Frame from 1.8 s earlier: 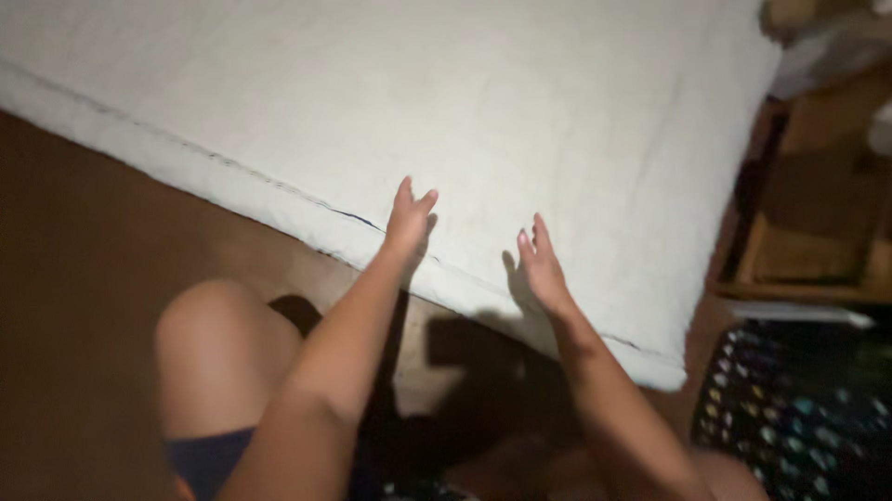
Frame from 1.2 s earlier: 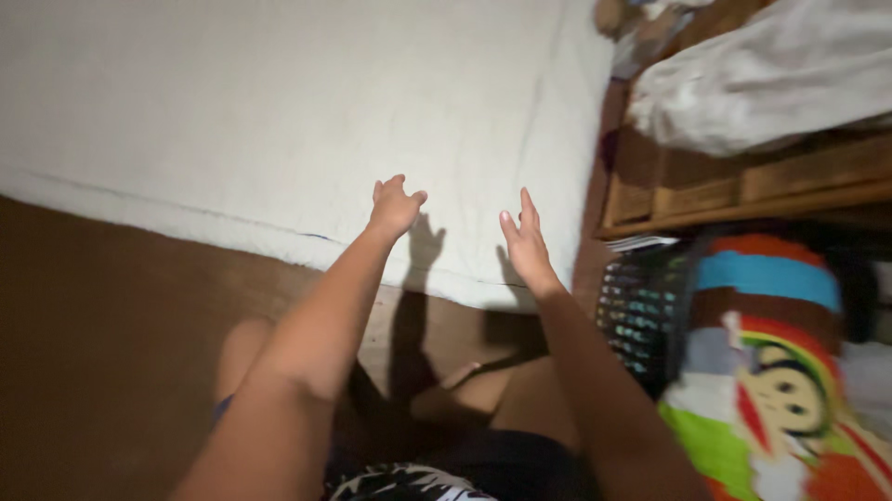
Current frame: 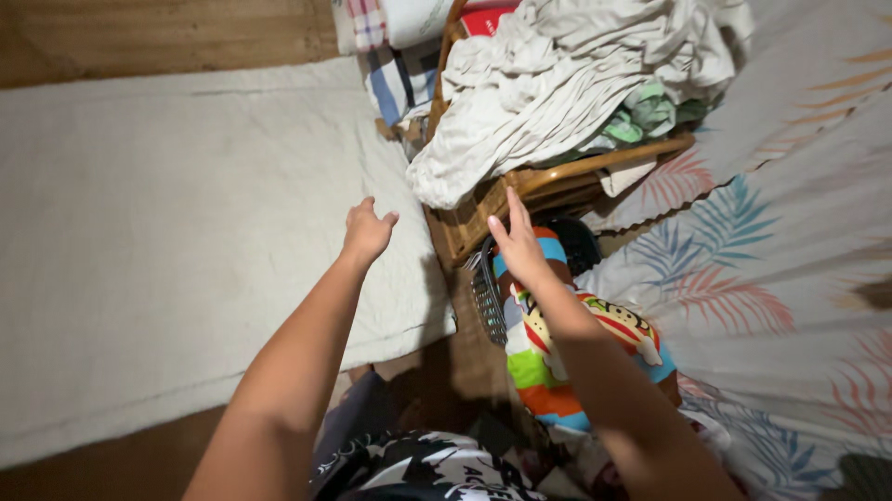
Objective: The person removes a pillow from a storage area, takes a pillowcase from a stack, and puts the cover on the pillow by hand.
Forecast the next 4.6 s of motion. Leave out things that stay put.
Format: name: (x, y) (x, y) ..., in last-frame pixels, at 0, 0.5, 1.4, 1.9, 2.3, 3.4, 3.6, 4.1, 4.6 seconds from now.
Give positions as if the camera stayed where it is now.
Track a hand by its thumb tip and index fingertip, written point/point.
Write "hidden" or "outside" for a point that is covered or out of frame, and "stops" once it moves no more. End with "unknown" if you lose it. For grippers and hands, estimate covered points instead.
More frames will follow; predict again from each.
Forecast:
white bamboo-print foam pillow: (415, 17) (415, 17) (415, 17) (415, 17) (415, 17) outside outside outside outside
left hand: (395, 214)/(369, 198) (344, 125)/(322, 111) (272, 34)/(251, 27) (333, 13)/(314, 10) outside outside outside outside outside
right hand: (492, 220)/(512, 188) (446, 154)/(468, 125) (381, 57)/(398, 36) (406, 24)/(419, 8) outside outside outside outside outside

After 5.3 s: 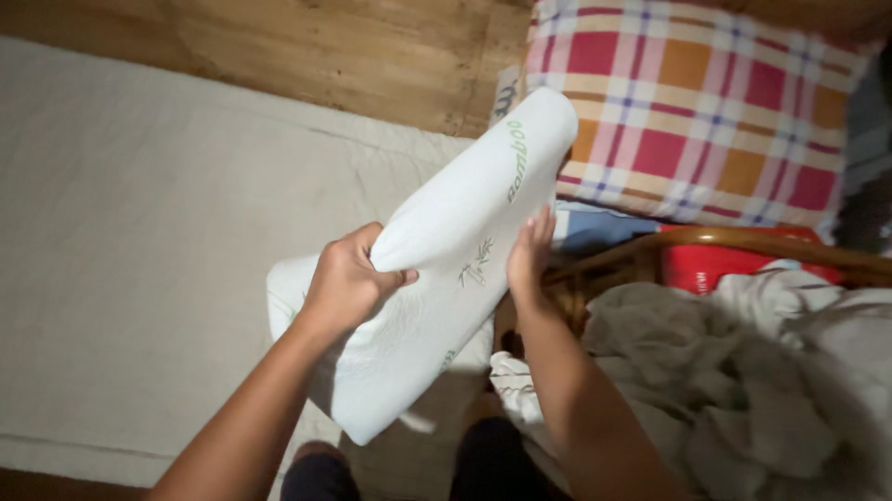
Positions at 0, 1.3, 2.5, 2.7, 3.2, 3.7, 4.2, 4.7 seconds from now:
white bamboo-print foam pillow: (439, 264) (289, 250) (61, 237) (35, 219) outside (24, 185) (23, 186) (3, 170)
left hand: (412, 276)/(403, 255) (254, 279)/(241, 274) (12, 273)/(4, 272) outside (21, 228)/outside (69, 232)/(36, 259) (69, 224)/(15, 240) (32, 200)/outside
right hand: (529, 220)/(546, 208) (371, 270)/(356, 272) (185, 241)/(195, 235) (161, 220)/(181, 201) (72, 164)/(82, 127) (119, 206)/(110, 178) (125, 217)/(121, 170) (115, 191)/(101, 151)

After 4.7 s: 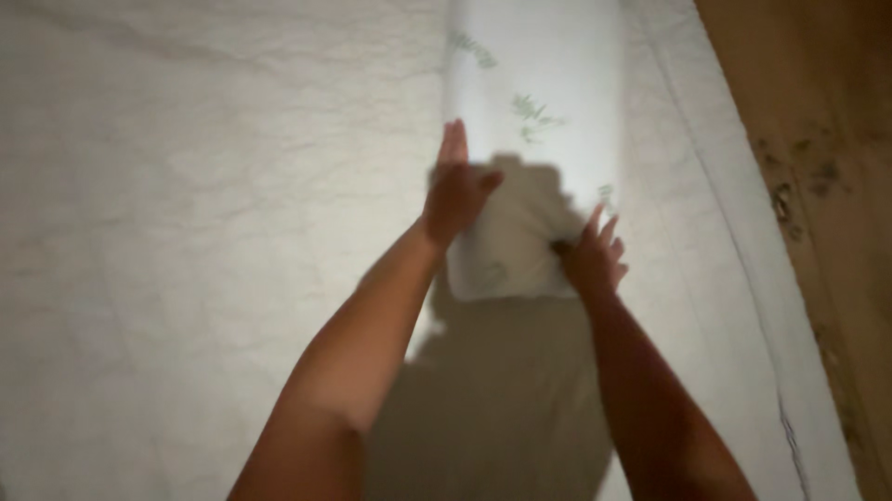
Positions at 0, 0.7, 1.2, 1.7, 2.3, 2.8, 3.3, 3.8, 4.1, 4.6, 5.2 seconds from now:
white bamboo-print foam pillow: (532, 136) (544, 177) (565, 226) (549, 239) (500, 248) (484, 274) (471, 230) (491, 180) (559, 192) (575, 151) (583, 115)
left hand: (499, 178)/(456, 127) (492, 219)/(427, 170) (431, 279)/(414, 233) (416, 248)/(411, 196) (395, 229)/(390, 179) (360, 255)/(354, 207) (357, 257)/(351, 214) (406, 234)/(395, 197) (471, 195)/(461, 187) (514, 192)/(490, 155) (494, 194)/(499, 160)
right hand: (549, 247)/(601, 208) (540, 272)/(589, 229) (542, 288)/(594, 243) (547, 267)/(611, 224) (529, 258)/(595, 227) (500, 281)/(570, 242) (499, 272)/(562, 228) (532, 253)/(592, 233) (545, 280)/(581, 294) (567, 279)/(630, 286) (607, 257)/(667, 263)

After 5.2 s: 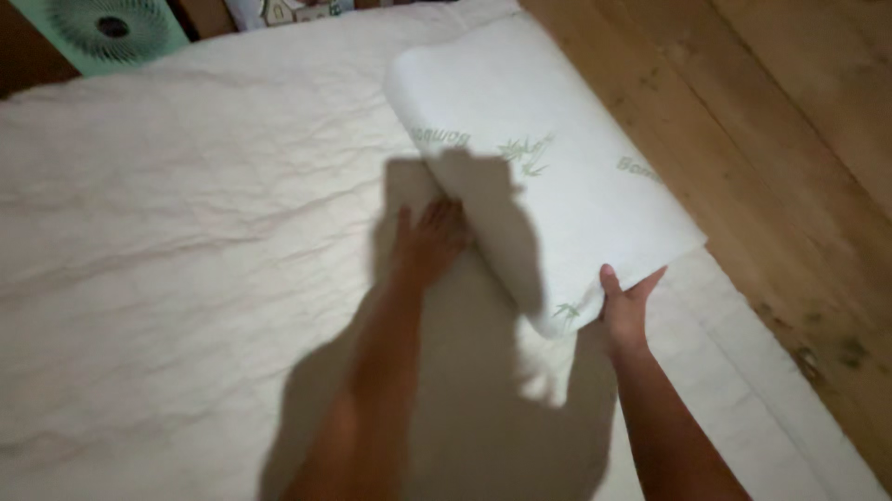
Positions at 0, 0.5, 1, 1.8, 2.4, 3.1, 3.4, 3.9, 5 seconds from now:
white bamboo-print foam pillow: (541, 167) (560, 205) (619, 271) (726, 450) (742, 459) (447, 113) outside stops
left hand: (467, 240)/(460, 204) (471, 271)/(464, 228) (498, 317)/(490, 269) (532, 338)/(532, 286) (537, 359)/(537, 304) (434, 212)/(421, 159) (409, 154)/(394, 111) (397, 218)/(388, 175) (420, 444)/(430, 364)
right hand: (603, 267)/(664, 252) (637, 296)/(679, 286) (709, 350)/(731, 354) (653, 433)/(706, 427) (665, 444)/(693, 427) (557, 252)/(549, 251) (498, 201)/(509, 190) (442, 229)/(465, 224) outside

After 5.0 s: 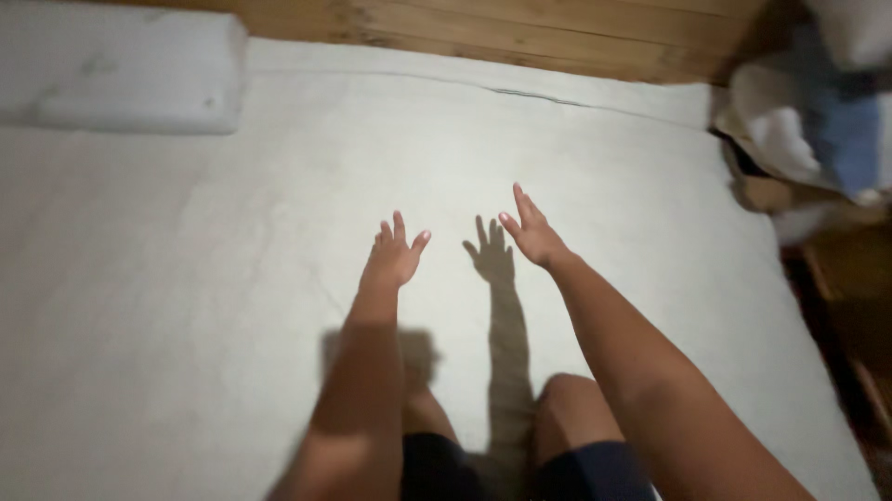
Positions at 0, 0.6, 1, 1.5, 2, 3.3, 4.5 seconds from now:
left hand: (428, 233)/(394, 212) (653, 183)/(627, 140) (773, 151)/(755, 103) (891, 89)/(875, 43) outside outside outside
right hand: (502, 215)/(518, 184) (707, 191)/(734, 159) (830, 160)/(869, 130) outside outside outside outside

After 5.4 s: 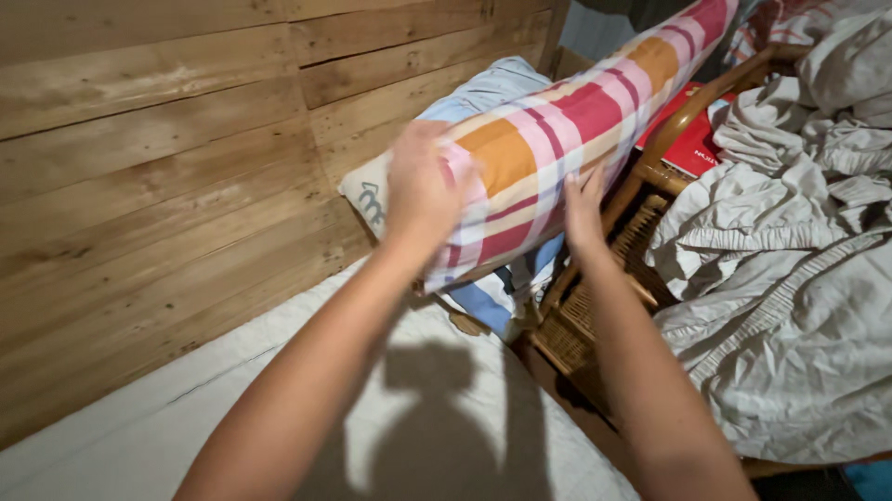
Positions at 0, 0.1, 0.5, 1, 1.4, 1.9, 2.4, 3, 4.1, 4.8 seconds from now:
pink and orange plaid pillow: (557, 146) (552, 150) (537, 166) (531, 181) (522, 180) (436, 260) (315, 448) outside outside outside
left hand: (471, 171)/(441, 128) (519, 192)/(480, 133) (485, 250)/(460, 177) (459, 278)/(437, 212) (452, 286)/(413, 223) (327, 349)/(247, 303) (130, 500)/(57, 475) outside outside outside
right hand: (569, 176)/(602, 159) (564, 183)/(599, 168) (569, 179)/(605, 159) (582, 130)/(612, 140) (592, 115)/(589, 128) (464, 174)/(466, 187) (348, 328)/(345, 340) outside outside outside

